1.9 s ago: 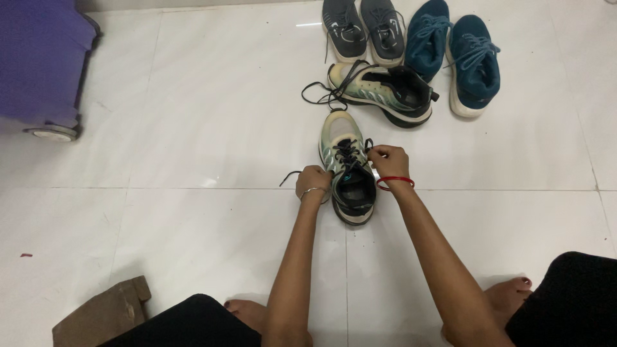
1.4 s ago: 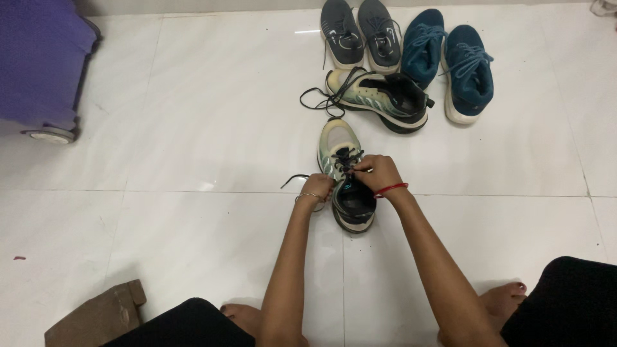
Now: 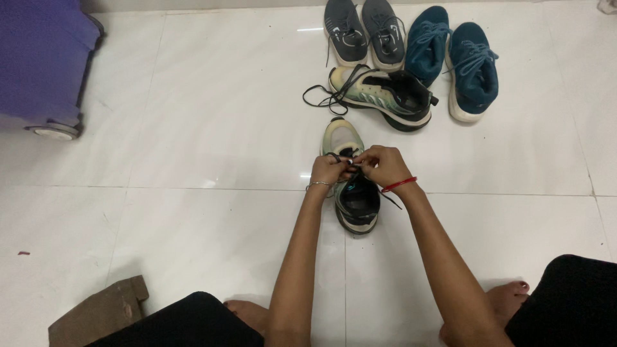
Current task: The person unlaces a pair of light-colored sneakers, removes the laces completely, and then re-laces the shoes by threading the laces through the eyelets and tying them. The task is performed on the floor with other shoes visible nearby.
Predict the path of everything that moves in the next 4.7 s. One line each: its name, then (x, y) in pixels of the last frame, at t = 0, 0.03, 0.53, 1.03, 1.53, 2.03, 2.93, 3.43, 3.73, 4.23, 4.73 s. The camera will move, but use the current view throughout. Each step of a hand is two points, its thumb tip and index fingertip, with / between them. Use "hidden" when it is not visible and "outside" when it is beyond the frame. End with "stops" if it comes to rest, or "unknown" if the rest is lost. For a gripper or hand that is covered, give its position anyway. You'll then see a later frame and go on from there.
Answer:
left hand: (346, 164)/(351, 163) (346, 163)/(350, 161) (341, 163)/(345, 165) (342, 164)/(351, 154) (347, 160)/(356, 151) (309, 182)/(314, 181) (343, 181)/(342, 181) (336, 184)/(333, 183) (332, 187)/(329, 187) (338, 160)/(343, 167) (331, 157)/(333, 165)
right hand: (364, 169)/(357, 164) (363, 169)/(356, 165) (357, 171)/(356, 166) (359, 159)/(355, 154) (367, 153)/(358, 147) (409, 167)/(402, 159) (369, 171)/(371, 170) (365, 175)/(366, 175) (373, 182)/(377, 182) (364, 144)/(359, 159) (361, 178)/(360, 174)

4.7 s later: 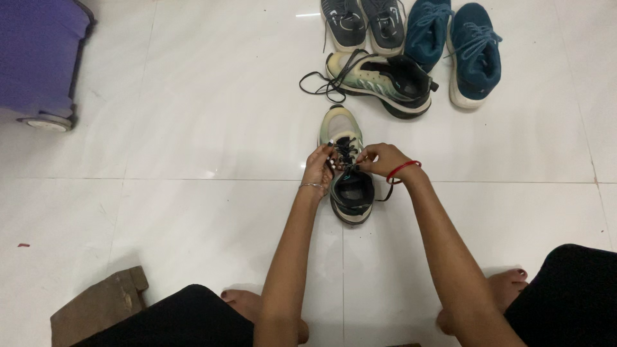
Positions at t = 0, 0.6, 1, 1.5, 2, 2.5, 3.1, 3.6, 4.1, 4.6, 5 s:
left hand: (330, 146)/(332, 154) (337, 149)/(337, 151) (336, 148)/(338, 150) (338, 149)/(341, 151) (337, 151)/(338, 157) (338, 153)/(343, 151) (344, 155)/(349, 155) (342, 151)/(347, 155) (338, 150)/(346, 148) (336, 149)/(344, 150) (340, 157)/(346, 154)
right hand: (360, 167)/(359, 162) (359, 157)/(361, 165) (361, 141)/(358, 147) (364, 138)/(364, 147) (361, 140)/(364, 147) (355, 155)/(349, 149) (350, 158)/(347, 152) (348, 156)/(350, 152) (351, 154)/(349, 148) (349, 160)/(347, 156) (348, 164)/(346, 162)

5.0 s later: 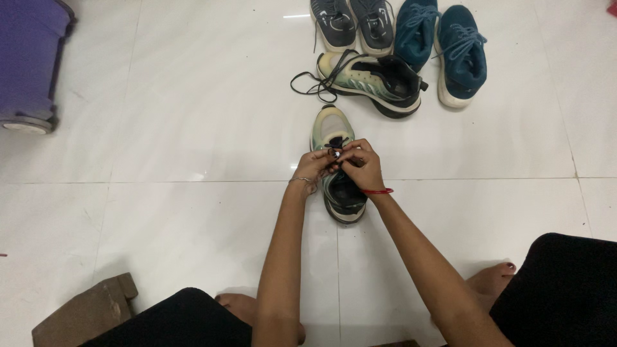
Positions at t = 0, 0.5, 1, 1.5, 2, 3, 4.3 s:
light green sneaker with black laces: (338, 165) (340, 166) (341, 167) (340, 168) (340, 169) (340, 170) (220, 142)
left hand: (334, 156)/(340, 154) (334, 163)/(341, 152) (336, 163)/(343, 154) (330, 165)/(334, 157) (322, 173)/(327, 168) (322, 179)/(318, 173) (260, 152)/(228, 146)
right hand: (343, 163)/(340, 161) (347, 155)/(335, 145) (350, 159)/(336, 150) (353, 153)/(348, 147) (359, 158)/(354, 153) (367, 160)/(364, 161) (400, 135)/(398, 94)

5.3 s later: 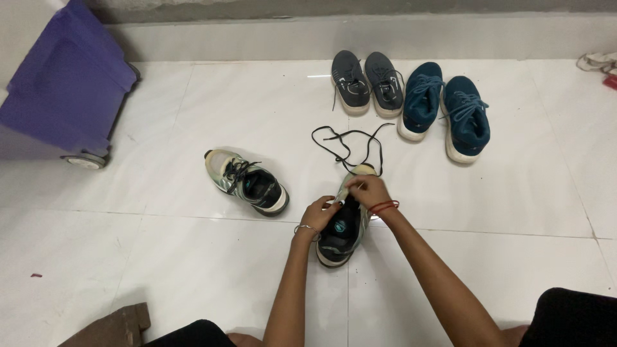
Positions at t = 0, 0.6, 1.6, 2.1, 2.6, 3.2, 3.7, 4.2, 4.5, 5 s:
light green unlaced sneaker: (345, 218) (347, 213) (341, 208) (341, 208) (341, 208) (341, 208) (342, 206) stops
loose black shoelace: (351, 147) (357, 150) (360, 178) (423, 193) (417, 197) (421, 197) (422, 198) (419, 198) (417, 199) (410, 196)
left hand: (339, 204)/(333, 197) (334, 203)/(345, 206) (245, 174)/(252, 175) (381, 192)/(389, 199) (362, 180)/(378, 187) (354, 196)/(359, 208) (358, 204)/(362, 217) (359, 205)/(366, 206) (363, 205)/(367, 209) (336, 212)/(337, 200)
right hand: (352, 191)/(347, 187) (374, 195)/(374, 194) (445, 176)/(444, 176) (371, 174)/(356, 171) (380, 203)/(367, 204) (364, 202)/(369, 199) (374, 197)/(376, 202) (371, 197)/(368, 204) (364, 197)/(362, 198) (352, 204)/(348, 201)

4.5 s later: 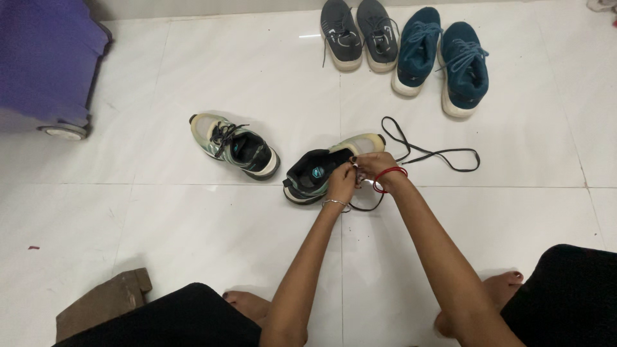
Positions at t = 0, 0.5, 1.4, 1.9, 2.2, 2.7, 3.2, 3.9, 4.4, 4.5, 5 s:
loose black shoelace: (409, 156) (406, 154) (403, 154) (404, 154) (404, 154) (404, 154) (405, 155) (407, 157) (403, 158) (399, 159) (422, 155)
left hand: (356, 167)/(360, 171) (328, 176)/(329, 164) (325, 174)/(326, 167) (324, 174)/(327, 168) (324, 176)/(328, 169) (325, 175)/(327, 168) (323, 176)/(334, 168) (328, 165)/(330, 160) (326, 180)/(340, 167) (329, 179)/(339, 165) (329, 175)/(340, 163)
right hand: (357, 159)/(354, 161) (344, 167)/(341, 165) (336, 175)/(336, 172) (334, 175)/(338, 176) (335, 176)/(338, 176) (336, 176)/(335, 174) (351, 183)/(350, 183) (354, 178)/(352, 179) (377, 140)/(373, 141) (405, 120)/(398, 121) (410, 116)/(410, 115)

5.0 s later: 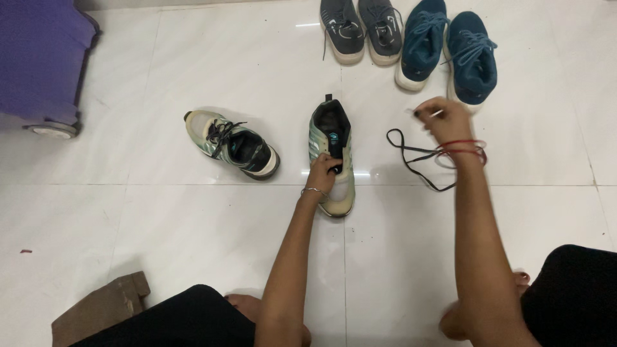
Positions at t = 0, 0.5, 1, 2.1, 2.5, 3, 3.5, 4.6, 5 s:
light green unlaced sneaker: (332, 157) (332, 158) (332, 157) (331, 157) (332, 155) (332, 156) (351, 153) (356, 152) (357, 151)
loose black shoelace: (431, 154) (424, 158) (425, 157) (425, 157) (427, 155) (424, 157) (420, 156) stops
left hand: (331, 173)/(342, 161) (328, 173)/(342, 164) (334, 172)/(342, 162) (336, 167)/(340, 164) (335, 167)/(339, 163) (327, 164)/(330, 160) (327, 145)/(331, 142) (347, 176)/(334, 160) (348, 181)/(334, 161)
right hand: (418, 113)/(418, 111) (353, 169)/(354, 168) (350, 170)/(353, 170) (341, 175)/(343, 159) (339, 174)/(346, 159) (339, 173)/(345, 161) (337, 157)/(334, 135) (357, 159)/(358, 155) (357, 162)/(355, 159)

